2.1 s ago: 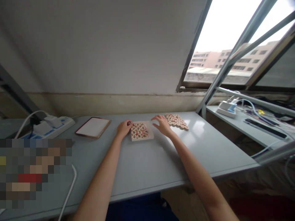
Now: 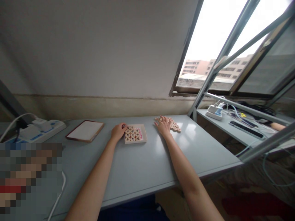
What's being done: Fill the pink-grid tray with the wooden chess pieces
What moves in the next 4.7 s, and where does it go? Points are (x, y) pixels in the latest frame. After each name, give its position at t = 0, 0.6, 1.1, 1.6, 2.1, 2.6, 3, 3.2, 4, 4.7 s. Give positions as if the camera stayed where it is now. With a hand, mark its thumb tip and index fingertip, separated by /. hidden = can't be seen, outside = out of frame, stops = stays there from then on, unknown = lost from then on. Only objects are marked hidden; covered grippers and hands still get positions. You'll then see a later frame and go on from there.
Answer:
round wooden chess piece: hidden (138, 130) (140, 128) (159, 122) hidden hidden hidden hidden hidden hidden
round wooden chess piece: hidden hidden hidden hidden (139, 133) (141, 127) (150, 125) (155, 124) hidden hidden
round wooden chess piece: hidden hidden hidden hidden hidden hidden hidden hidden (136, 138) (154, 124)
right hand: (156, 122)/(157, 119) (144, 130)/(139, 129) (141, 128)/(141, 124) (160, 122)/(161, 120) (142, 134)/(139, 130) (141, 129)/(142, 126) (154, 124)/(155, 119) (155, 123)/(154, 123) (140, 139)/(136, 136) (153, 127)/(154, 122)

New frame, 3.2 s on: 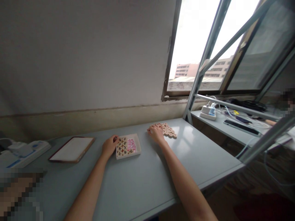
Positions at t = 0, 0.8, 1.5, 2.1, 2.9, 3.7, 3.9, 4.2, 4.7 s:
round wooden chess piece: hidden (129, 150) (147, 133) hidden hidden hidden hidden hidden hidden
round wooden chess piece: hidden hidden hidden hidden (125, 139) (145, 130) hidden hidden hidden
right hand: (149, 131)/(148, 131) (133, 151)/(128, 148) (147, 136)/(147, 131) (149, 134)/(147, 132) (125, 140)/(123, 137) (145, 131)/(144, 131) (142, 130)/(144, 128) (145, 130)/(149, 126) (132, 143)/(127, 141)

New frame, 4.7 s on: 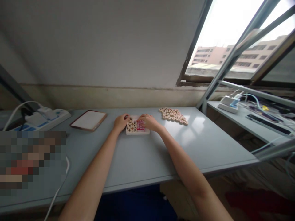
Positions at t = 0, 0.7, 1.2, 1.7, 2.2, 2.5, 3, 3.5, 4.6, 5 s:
round wooden chess piece: (139, 122) (140, 118) (160, 114) hidden hidden hidden hidden hidden hidden hidden
round wooden chess piece: hidden hidden hidden (134, 127) (151, 116) (160, 114) hidden hidden hidden hidden
round wooden chess piece: hidden hidden hidden hidden hidden hidden (132, 129) (163, 118) hidden hidden
right hand: (142, 123)/(138, 121) (141, 119)/(142, 116) (160, 114)/(159, 109) (138, 130)/(133, 126) (151, 118)/(151, 115) (159, 116)/(159, 112) (134, 131)/(131, 127) (164, 119)/(162, 113) (147, 114)/(146, 112) (145, 112)/(144, 111)

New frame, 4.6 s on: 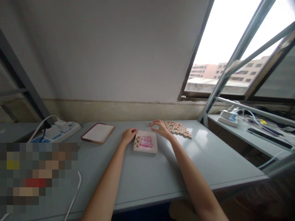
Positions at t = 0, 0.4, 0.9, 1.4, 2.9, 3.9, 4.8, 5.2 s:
round wooden chess piece: (138, 141) (138, 141) (138, 141) (142, 132) hidden hidden hidden hidden
right hand: (152, 127)/(152, 125) (150, 124)/(149, 123) (154, 126)/(150, 122) (144, 134)/(142, 125) (141, 148)/(141, 142) (137, 148)/(134, 145) (158, 132)/(154, 129) (141, 142)/(137, 138)

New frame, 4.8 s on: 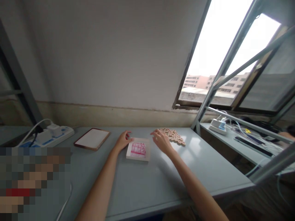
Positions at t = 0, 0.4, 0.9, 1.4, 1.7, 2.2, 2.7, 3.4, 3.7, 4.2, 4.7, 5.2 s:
folded pink-grid plastic sheet: (138, 149) (139, 151) (158, 145) (157, 162) (156, 169) (139, 156) (138, 146) stops
left hand: (133, 138)/(131, 133) (131, 138)/(131, 138) (127, 137)/(128, 137) (124, 131)/(125, 127) (124, 131)/(125, 130) (129, 132)/(130, 134) (135, 143)/(133, 140) (135, 142)/(133, 140) (134, 143)/(131, 140) (131, 142)/(132, 140) (133, 143)/(132, 141) (132, 143)/(134, 138)
right hand: (154, 138)/(150, 136) (137, 149)/(133, 144) (159, 141)/(159, 142) (163, 159)/(155, 149) (164, 161)/(156, 159) (142, 145)/(137, 146) (139, 139)/(136, 136) (142, 142)/(142, 142) (141, 143)/(141, 142) (142, 146)/(141, 143) (141, 145)/(139, 141) (145, 144)/(139, 141)

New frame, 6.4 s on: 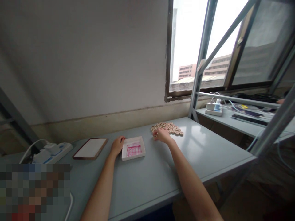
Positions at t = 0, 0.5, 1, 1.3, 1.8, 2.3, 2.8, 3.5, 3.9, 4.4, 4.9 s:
white square tray: (133, 148) (137, 153) (139, 154) stops
round wooden chess piece: (154, 135) (136, 140) (134, 143) (134, 144) (134, 144) (134, 144) (134, 144) hidden hidden hidden hidden
round wooden chess piece: hidden hidden hidden hidden (154, 133) (144, 135) (138, 144) (138, 145) hidden hidden hidden
round wooden chess piece: hidden hidden hidden hidden hidden hidden hidden (150, 136) (142, 142) (144, 145) (142, 145)
left hand: (123, 139)/(126, 141) (131, 140)/(134, 141) (133, 140)/(134, 142) (136, 143)/(134, 143) (136, 145)/(134, 143) (135, 142)/(134, 144) (136, 142)/(135, 143) (141, 141)/(139, 138) (142, 145)/(141, 141) stops
right hand: (155, 139)/(154, 136) (139, 142)/(136, 138) (137, 145)/(137, 143) (148, 134)/(148, 132) (154, 133)/(154, 132) (144, 136)/(144, 134) (140, 144)/(138, 138) (149, 136)/(150, 135) (142, 143)/(143, 139) (146, 146)/(145, 142) (143, 146)/(142, 142)

